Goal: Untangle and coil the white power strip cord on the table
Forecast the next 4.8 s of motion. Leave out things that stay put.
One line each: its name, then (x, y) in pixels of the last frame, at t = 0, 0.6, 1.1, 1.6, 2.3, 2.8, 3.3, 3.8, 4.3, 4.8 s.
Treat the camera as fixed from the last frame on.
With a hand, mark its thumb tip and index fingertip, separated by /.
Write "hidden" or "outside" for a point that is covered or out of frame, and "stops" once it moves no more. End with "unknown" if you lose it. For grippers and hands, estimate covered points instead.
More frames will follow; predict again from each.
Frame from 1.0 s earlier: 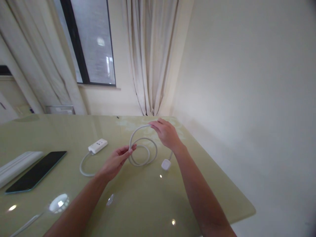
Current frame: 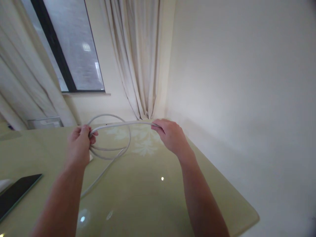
white power strip with cord: (113, 149) (119, 156) (131, 160) (130, 156) (124, 153) (123, 152) (127, 152) (131, 156) (109, 152) (106, 151)
left hand: (91, 122)/(91, 129) (108, 120)/(109, 128) (128, 132)/(125, 141) (90, 117)/(84, 112) (88, 118)/(90, 119) unknown
right hand: (150, 129)/(150, 132) (138, 134)/(138, 135) (130, 140)/(125, 137) (161, 120)/(161, 120) (119, 146)/(116, 149) (154, 114)/(151, 118) (153, 115)/(148, 119) (134, 127)/(127, 130) (98, 164)/(113, 157) (141, 170)/(143, 169)

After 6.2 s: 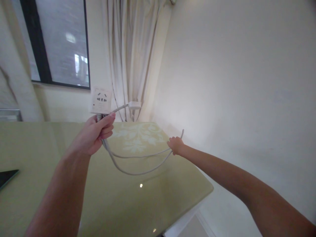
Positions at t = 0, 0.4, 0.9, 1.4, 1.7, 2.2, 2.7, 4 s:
white power strip with cord: (129, 157) (120, 146) (128, 161) (144, 154) (144, 154) (137, 154) (122, 131) (102, 143)
left hand: (117, 118)/(110, 120) (109, 109)/(112, 106) (112, 120)/(115, 122) (103, 139)/(99, 144) (113, 129)/(111, 132) (97, 108)/(103, 114) unknown
right hand: (173, 151)/(170, 145) (126, 148)/(123, 151) (148, 130)/(146, 133) (178, 117)/(175, 121) (170, 118)/(167, 122) (151, 124)/(152, 128) (136, 130)/(141, 137) (136, 136)/(134, 137)

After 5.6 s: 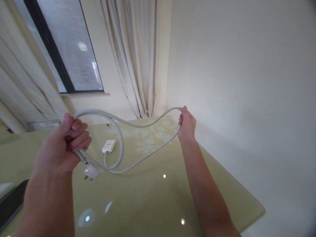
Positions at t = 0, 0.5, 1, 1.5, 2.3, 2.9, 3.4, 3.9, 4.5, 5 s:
white power strip with cord: (121, 145) (111, 135) (114, 136) (118, 141) (115, 136) (137, 147) (101, 136) (118, 127) (126, 132) (134, 137)
left hand: (74, 113)/(74, 131) (63, 119)/(65, 126) (81, 118)/(78, 125) (94, 114)/(98, 124) (100, 119)/(99, 133) (123, 123)/(122, 138) unknown

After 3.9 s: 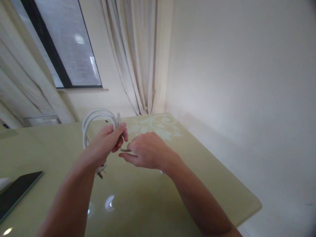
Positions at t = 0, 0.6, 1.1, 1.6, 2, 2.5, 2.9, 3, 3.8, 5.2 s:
white power strip with cord: (116, 122) (125, 127) (133, 132) (140, 157) (150, 147) (168, 136) (166, 133) (170, 132) (172, 134) (173, 133)
left hand: (128, 123)/(126, 136) (125, 120)/(124, 131) (137, 123)/(138, 135) (136, 130)/(129, 143) (145, 141)/(142, 142) (134, 141)/(135, 144) (132, 142)/(134, 144) (132, 141)/(134, 144) (133, 157)/(130, 163) (139, 161)/(132, 172)
right hand: (120, 154)/(133, 151) (142, 118)/(150, 128) (142, 116)/(141, 114) (135, 133)/(144, 136) (151, 131)/(153, 134) (169, 131)/(171, 129) (167, 127)/(168, 125) (162, 134)/(163, 131) (152, 151)/(154, 152) (172, 140)/(171, 139)

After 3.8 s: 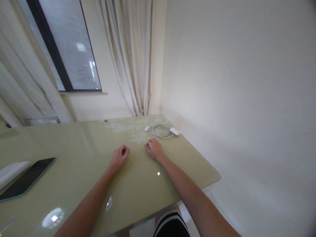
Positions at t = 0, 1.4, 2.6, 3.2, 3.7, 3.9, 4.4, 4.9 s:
white power strip with cord: (162, 131) (163, 131) (134, 153) (131, 153) (132, 155) (132, 156) (132, 157) (132, 150)
left hand: (129, 148)/(126, 153) (134, 151)/(128, 160) (125, 152)/(121, 154) (124, 146)/(125, 144) (129, 148)/(126, 142) (127, 148)/(125, 144) (123, 147)/(125, 147) (105, 141)/(107, 148)
right hand: (145, 145)/(147, 147) (163, 137)/(162, 136) (135, 175)/(129, 173) (141, 154)/(144, 140) (141, 154)/(139, 149) (142, 153)/(139, 148) (135, 152)/(138, 143) (150, 135)/(152, 138)

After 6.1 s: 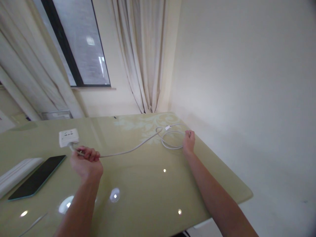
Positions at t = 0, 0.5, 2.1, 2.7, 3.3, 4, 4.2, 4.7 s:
white power strip with cord: (143, 143) (139, 137) (136, 126) (136, 138) (138, 136) (129, 136) (130, 134) (126, 143)
left hand: (81, 146)/(83, 151) (62, 130)/(63, 136) (74, 132)/(74, 130) (128, 114)/(131, 119) (140, 122)/(138, 116) (148, 131)/(147, 127) (147, 129)/(143, 124) (129, 120)/(123, 114)
right hand: (187, 130)/(187, 133) (230, 110)/(222, 113) (179, 72)/(173, 79) (144, 115)/(142, 120) (141, 114)/(137, 126) (146, 113)/(145, 127) (146, 115)/(144, 120) (132, 133)/(127, 117)

